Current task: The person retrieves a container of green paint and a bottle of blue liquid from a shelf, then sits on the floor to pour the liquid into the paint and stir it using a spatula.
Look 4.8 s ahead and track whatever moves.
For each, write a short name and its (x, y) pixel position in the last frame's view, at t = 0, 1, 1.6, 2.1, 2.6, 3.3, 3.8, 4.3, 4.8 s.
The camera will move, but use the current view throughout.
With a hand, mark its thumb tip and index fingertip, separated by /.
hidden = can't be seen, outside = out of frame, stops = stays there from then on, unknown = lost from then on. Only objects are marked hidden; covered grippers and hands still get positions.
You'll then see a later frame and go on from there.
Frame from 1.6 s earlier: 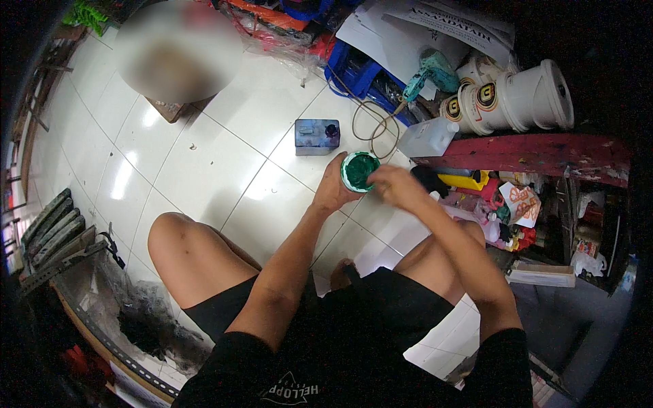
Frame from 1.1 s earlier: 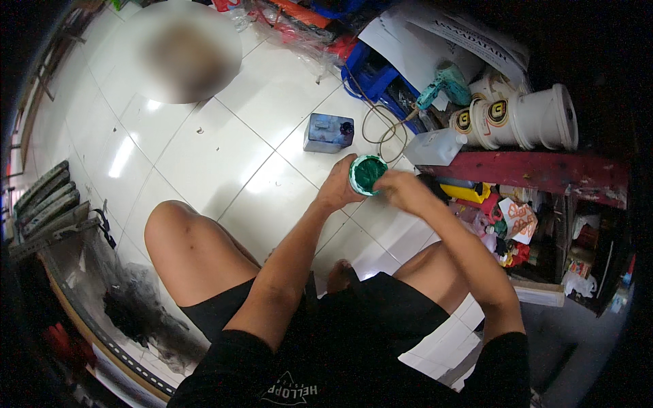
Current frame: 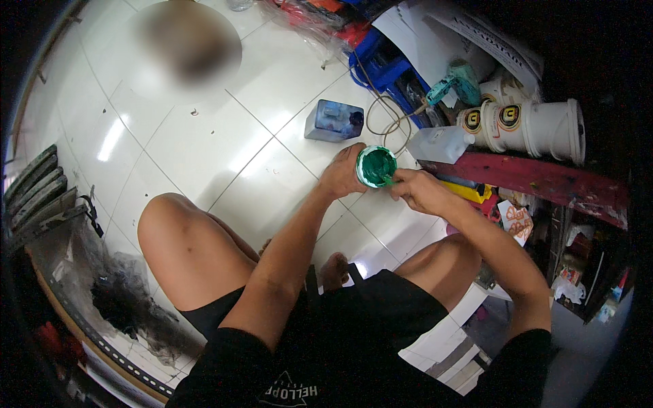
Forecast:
white tub of green paint: (375, 167) (376, 169) (378, 171) (377, 171) (376, 172) (379, 171) (410, 211) (443, 233) (453, 238)
green paint-coated spatula: (389, 182) (381, 178) (403, 174) (394, 185) (390, 182) (397, 169) (469, 227) (506, 230) (525, 238)
left hand: (369, 189)/(363, 148) (368, 189)/(364, 150) (371, 190)/(368, 149) (371, 192)/(367, 149) (369, 193)/(365, 151) (373, 192)/(368, 150) (382, 235)/(385, 171) (398, 251)/(410, 170) (411, 256)/(421, 169)
right hand: (403, 197)/(397, 196) (389, 198)/(380, 196) (413, 174)/(412, 175) (400, 188)/(397, 188) (394, 190)/(387, 190) (406, 186)/(402, 180) (466, 215)/(463, 210) (547, 222)/(541, 216) (569, 235)/(562, 227)

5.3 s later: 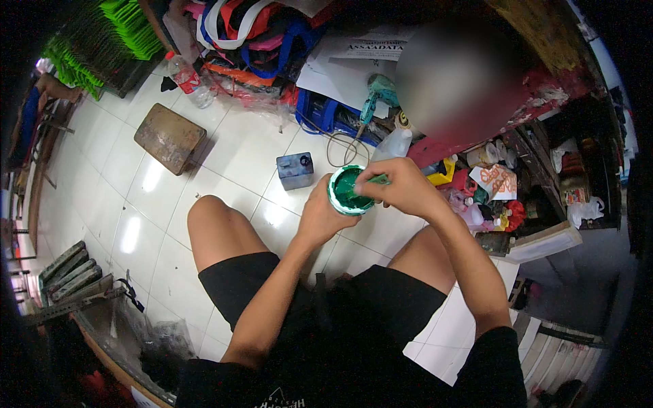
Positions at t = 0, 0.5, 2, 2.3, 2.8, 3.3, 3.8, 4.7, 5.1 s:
green paint-coated spatula: (371, 182) (362, 195) (357, 182) (359, 171) (367, 172) stops
bottle of blue liquid: (295, 170) (295, 170) (295, 170) (295, 170) (295, 170) (310, 163) (297, 159) (302, 151) (304, 149)
left hand: (360, 215)/(339, 177) (354, 216)/(350, 183) (357, 208)/(343, 177) (357, 201)/(340, 172) (295, 220)/(282, 207) (297, 178)/(296, 154) (301, 174)/(313, 153) (308, 160)/(321, 148) (310, 158)/(322, 148)
right hand: (363, 189)/(363, 184) (374, 201)/(374, 194) (369, 191)/(372, 189) (369, 179)/(375, 177) (405, 178)/(410, 163) (443, 184)/(446, 168) (446, 192)/(447, 175) (441, 189)/(444, 175) (440, 186)/(443, 175)

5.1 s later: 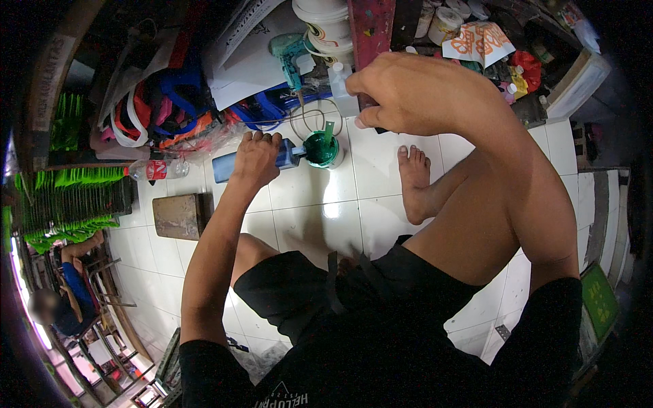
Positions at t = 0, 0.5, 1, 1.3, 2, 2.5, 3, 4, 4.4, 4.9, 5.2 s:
green paint-coated spatula: (329, 133) (329, 133) (329, 133) (329, 133) (329, 133) (329, 133) (329, 133) (329, 133) (329, 133) (327, 153) (322, 147)
bottle of blue liquid: (255, 161) (255, 159) (254, 158) (253, 158) (252, 157) (254, 155) (254, 155) (281, 154) (263, 158) stops
left hand: (269, 162)/(272, 145) (268, 159)/(272, 144) (267, 156)/(272, 140) (266, 157)/(271, 142) (267, 154)/(272, 141) (267, 156)/(273, 141) (267, 155)/(274, 138) (277, 173)/(272, 147) (271, 170)/(263, 146) (283, 202)/(281, 193) (275, 221)/(270, 212)
right hand: (368, 115)/(370, 96) (373, 110)/(373, 93) (371, 110)/(373, 94) (367, 116)/(362, 89) (371, 111)/(375, 96) (372, 110)/(377, 96) (372, 111)/(376, 94) (371, 120)/(369, 99) (349, 132)/(346, 118) (346, 147)/(346, 146) (340, 150)/(342, 149)

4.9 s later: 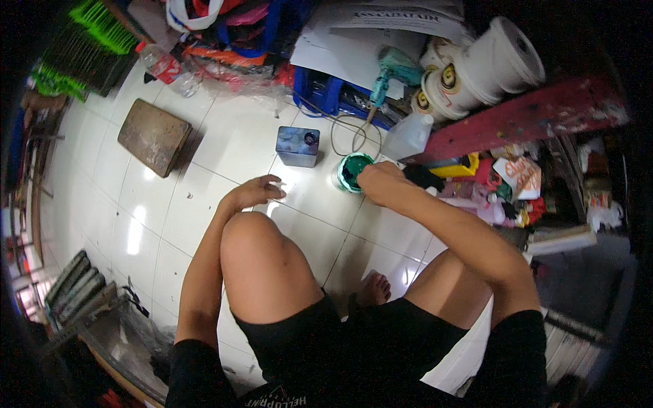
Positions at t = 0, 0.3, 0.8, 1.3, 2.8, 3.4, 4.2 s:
green paint-coated spatula: (358, 176) (358, 169) (362, 174) (359, 188) (356, 171) (361, 192) (356, 178)
left hand: (285, 194)/(280, 181) (269, 211)/(262, 195) (329, 224)/(311, 185) (358, 205)/(336, 166) (359, 202)/(345, 169) stops

